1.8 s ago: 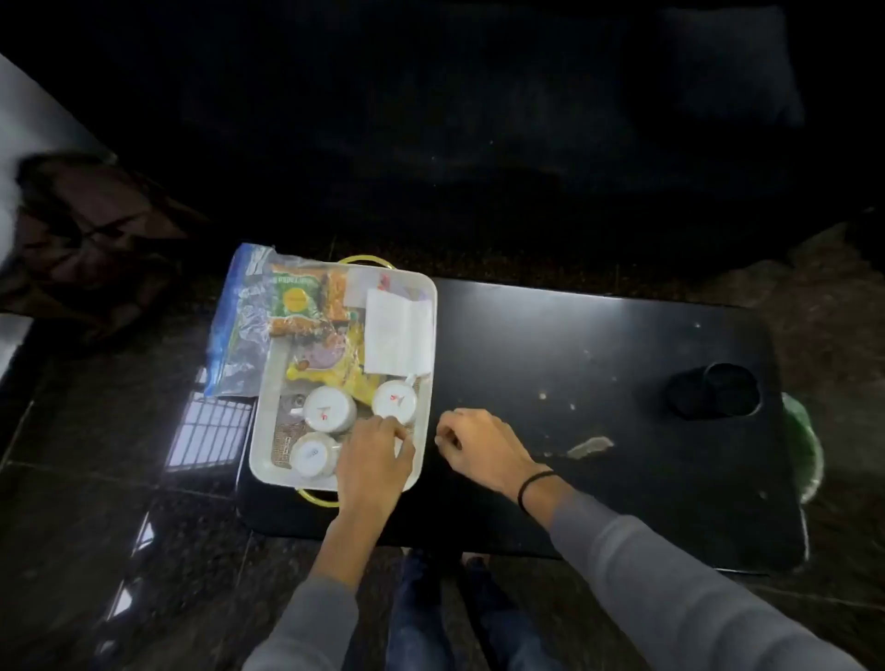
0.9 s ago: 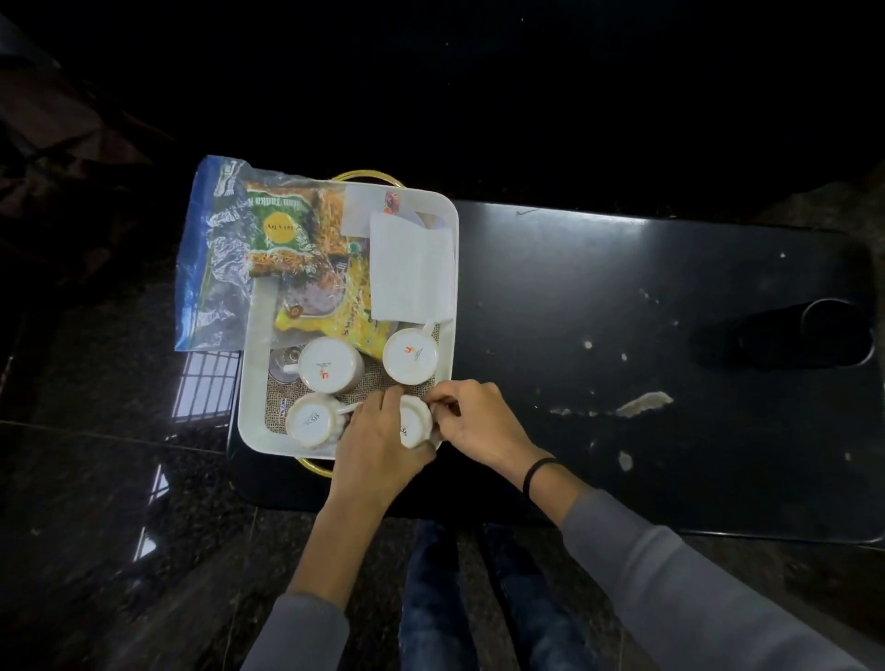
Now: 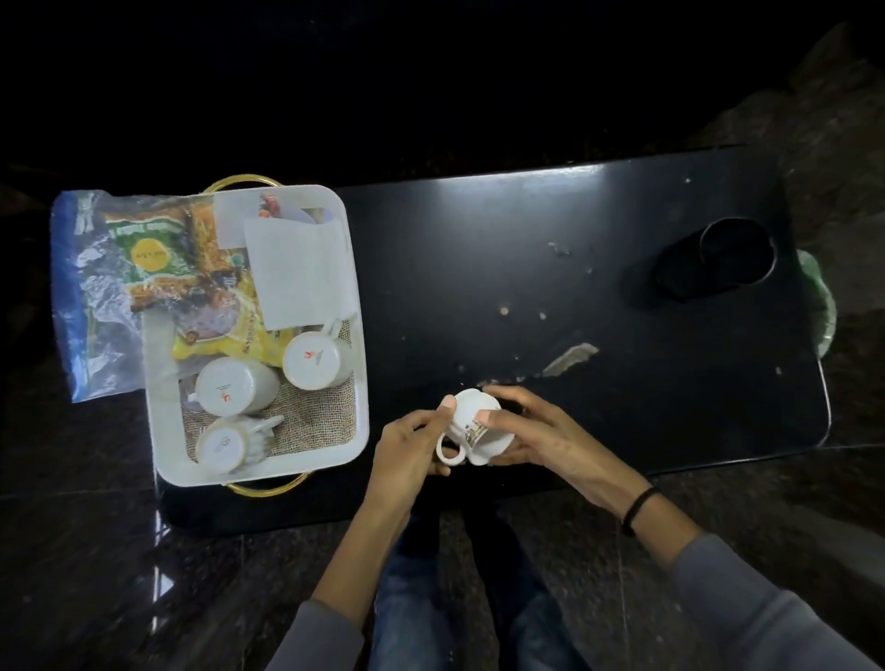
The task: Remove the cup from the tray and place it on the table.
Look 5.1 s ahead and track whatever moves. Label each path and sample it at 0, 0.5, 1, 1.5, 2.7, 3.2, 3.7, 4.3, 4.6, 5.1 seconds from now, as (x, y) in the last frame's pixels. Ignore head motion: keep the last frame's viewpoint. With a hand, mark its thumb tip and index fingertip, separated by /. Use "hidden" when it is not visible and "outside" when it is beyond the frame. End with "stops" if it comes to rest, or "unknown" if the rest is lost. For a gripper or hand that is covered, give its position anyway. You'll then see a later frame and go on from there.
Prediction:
small white fluted cup: (478, 425) (494, 429) (493, 425) (490, 430) (503, 424) stops
small white fluted cup: (231, 445) (231, 445) (231, 445) (231, 445) (242, 447) (311, 434) (532, 367) (617, 410) (604, 412) (602, 410)
left hand: (454, 396)/(464, 423) (463, 408)/(471, 409) (457, 408)/(470, 410) (433, 388)/(435, 392) (282, 464)/(228, 424) (364, 446)/(308, 400) (549, 407)/(519, 329) (530, 455)/(508, 373) (519, 452)/(501, 389) (536, 436)/(504, 386)
right hand: (479, 416)/(475, 392) (495, 401)/(500, 417) (493, 382)/(512, 419) (447, 373)/(466, 377) (288, 428)/(281, 425) (346, 397)/(358, 401) (535, 324)/(505, 367) (596, 442)/(585, 379) (597, 444)/(568, 386) (562, 444)/(555, 379)

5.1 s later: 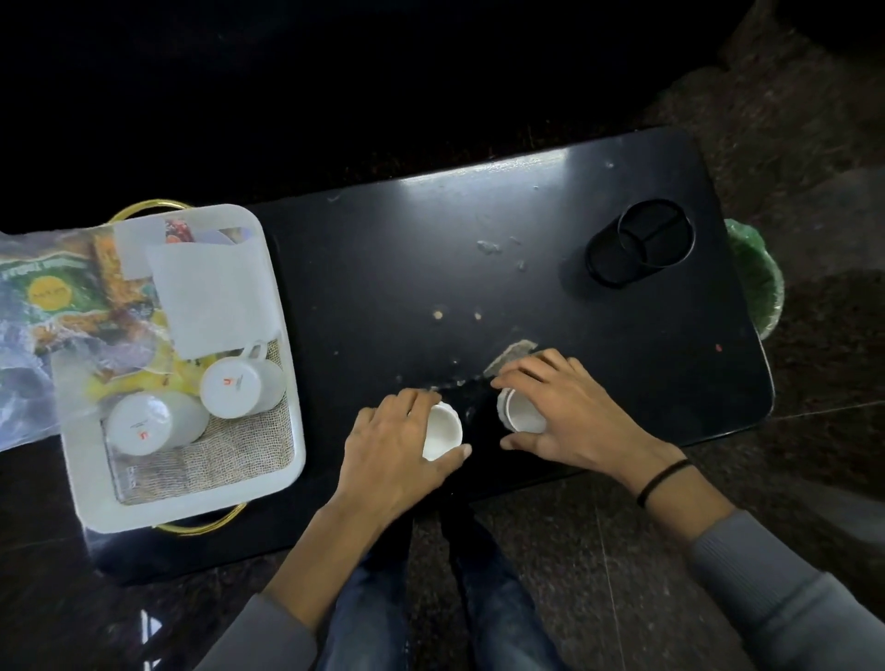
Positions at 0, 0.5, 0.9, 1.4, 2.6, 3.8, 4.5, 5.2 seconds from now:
white mug with red logo: (241, 386) (241, 386) (251, 384) (227, 388) (411, 346) (409, 354) stops
white mug with red logo: (153, 422) (153, 422) (153, 422) (153, 422) (153, 422) (153, 422) (158, 426) (265, 355)
left hand: (469, 441)/(437, 393) (334, 400)/(316, 363) (273, 397)/(228, 354) (258, 383)/(204, 353) (371, 370)/(376, 360) (300, 378)/(297, 354) (194, 439)/(131, 401) (242, 337)/(269, 339)
right hand: (498, 446)/(488, 379) (354, 394)/(346, 364) (262, 398)/(250, 365) (252, 368)/(259, 341) (392, 375)/(398, 311) (298, 387)/(287, 348) (175, 434)/(160, 397) (272, 339)/(270, 312)

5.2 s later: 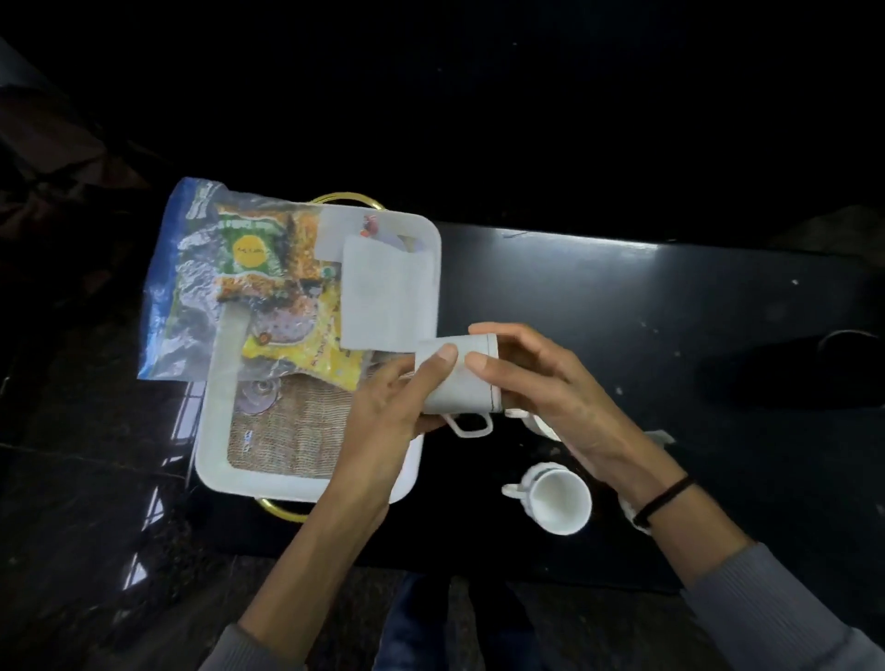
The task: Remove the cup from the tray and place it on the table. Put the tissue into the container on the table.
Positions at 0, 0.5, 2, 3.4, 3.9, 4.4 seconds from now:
white mug with red logo: (458, 375) (671, 389) (661, 427) stops
white paper tissue: (387, 295) (387, 295) (387, 295) (375, 300) (463, 324) (604, 328)
left hand: (448, 352)/(448, 357) (588, 391)/(577, 358) (524, 369)/(518, 328) (376, 313)/(357, 321) (433, 286)/(437, 285) (574, 316)/(561, 300)
right hand: (475, 363)/(469, 334) (651, 413)/(677, 347) (560, 391)/(568, 328) (403, 332)/(415, 268) (464, 304)/(461, 301) (619, 315)/(612, 310)

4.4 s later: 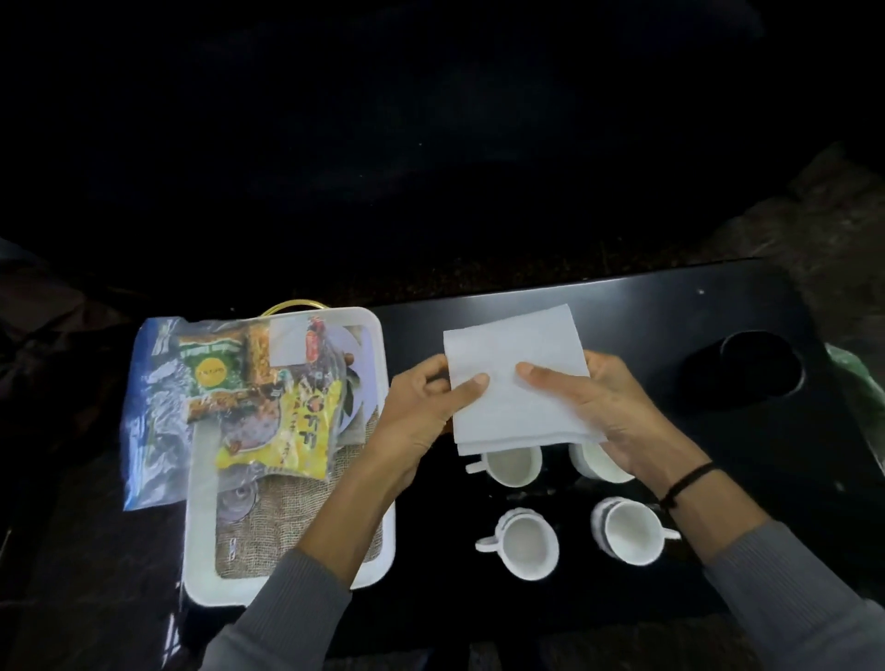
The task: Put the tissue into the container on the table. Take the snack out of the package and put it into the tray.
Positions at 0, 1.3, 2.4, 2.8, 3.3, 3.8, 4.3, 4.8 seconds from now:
white paper tissue: (520, 379) (764, 372) (759, 355) stops
clear zip bag with blue seal: (221, 408) (221, 408) (221, 408) (221, 408) (221, 408) (232, 393) (221, 399) (207, 420)
left hand: (487, 376)/(479, 363) (688, 349)/(700, 352) (611, 359)/(627, 362) (419, 399)/(423, 391) (195, 436)/(189, 417) (137, 432)/(119, 405) (196, 472)/(197, 440) (143, 467)/(105, 445)
right hand: (523, 369)/(522, 362) (832, 362)/(812, 350) (655, 370)/(666, 371) (444, 408)/(450, 405) (253, 435)/(254, 436) (231, 442)/(229, 443) (125, 442)/(187, 440) (196, 401)/(204, 382)

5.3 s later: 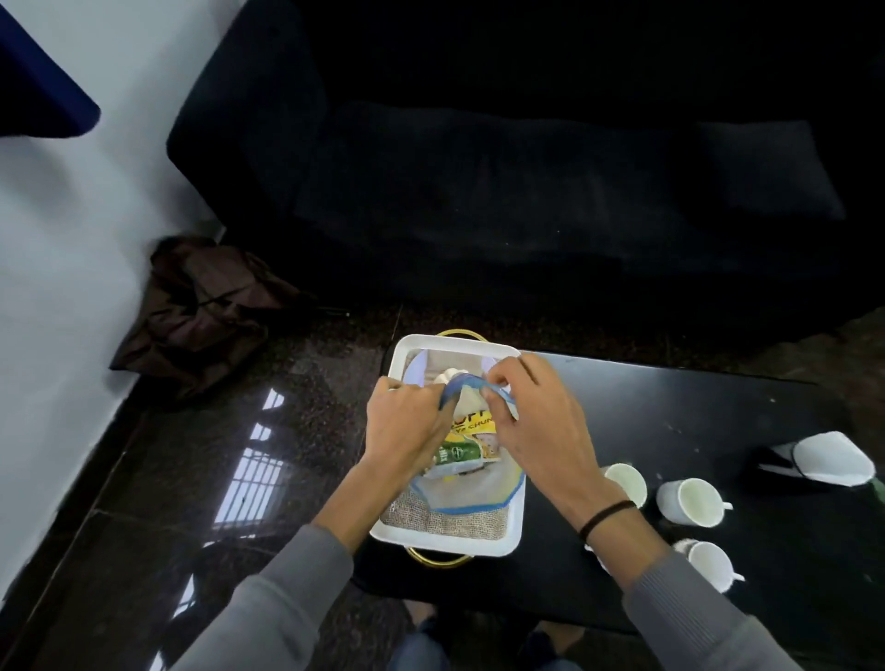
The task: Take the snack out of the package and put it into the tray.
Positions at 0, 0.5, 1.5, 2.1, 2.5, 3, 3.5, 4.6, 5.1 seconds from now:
clear zip bag with blue seal: (467, 445) (492, 411) (477, 428) (474, 456) (436, 462) (435, 478) (441, 471) (466, 469) (471, 461)
green snack packet: (460, 454) (460, 454) (460, 454) (462, 435) (531, 456) (513, 390) (468, 370) (475, 374) (475, 374)
orange and purple snack packet: (446, 365) (446, 365) (446, 365) (446, 365) (446, 365) (446, 365) (446, 365) (446, 365) (482, 396)
left hand: (449, 395)/(428, 423) (441, 363)/(438, 395) (413, 419)/(425, 427) (404, 419)/(412, 435) (369, 428)/(370, 434) (369, 432)/(369, 433) (373, 431)/(376, 431) (396, 431)/(397, 433) (416, 434)/(420, 435)
right hand: (488, 389)/(490, 382) (472, 421)/(491, 410) (562, 349)/(490, 369) (497, 467)/(498, 460) (500, 461)/(521, 432) (514, 406)/(532, 378) (468, 380)/(475, 348) (518, 480)/(501, 476) unknown

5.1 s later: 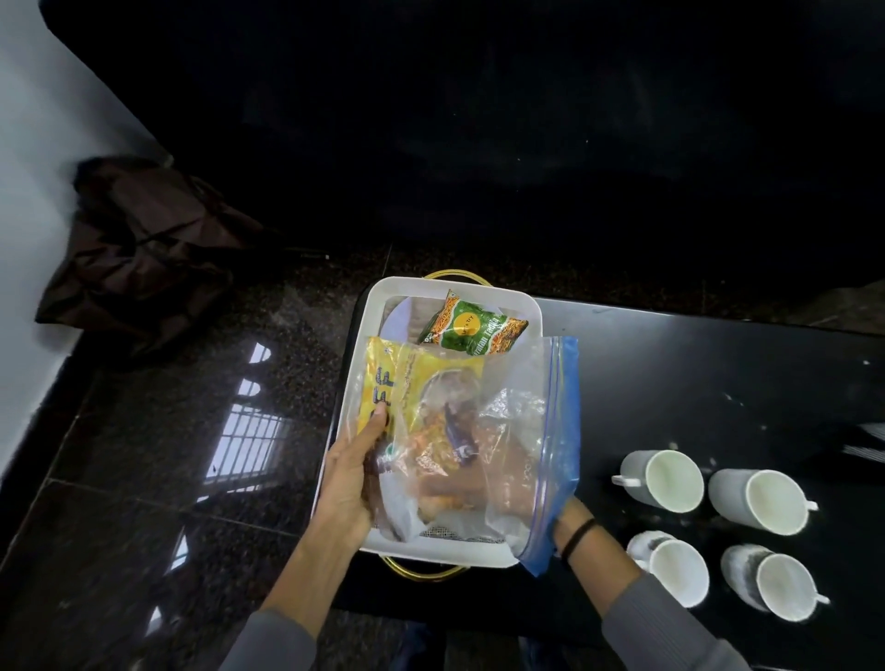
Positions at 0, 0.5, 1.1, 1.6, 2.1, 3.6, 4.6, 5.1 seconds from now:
clear zip bag with blue seal: (467, 445) (453, 444) (426, 490) (432, 489) (437, 479) (462, 469) (357, 407) (382, 422)
orange and purple snack packet: (442, 449) (544, 419) (603, 386) (462, 377) (467, 397) stops
yellow soya chunks packet: (422, 387) (422, 387) (422, 387) (422, 387) (422, 387) (485, 431) (480, 489) (470, 497)
left hand: (391, 414)/(399, 412) (368, 435)/(369, 425) (334, 465)/(310, 482) (334, 466)/(314, 478) (340, 465)/(323, 473) (418, 425)/(417, 430) (301, 401)/(311, 402) (325, 405)/(341, 405)

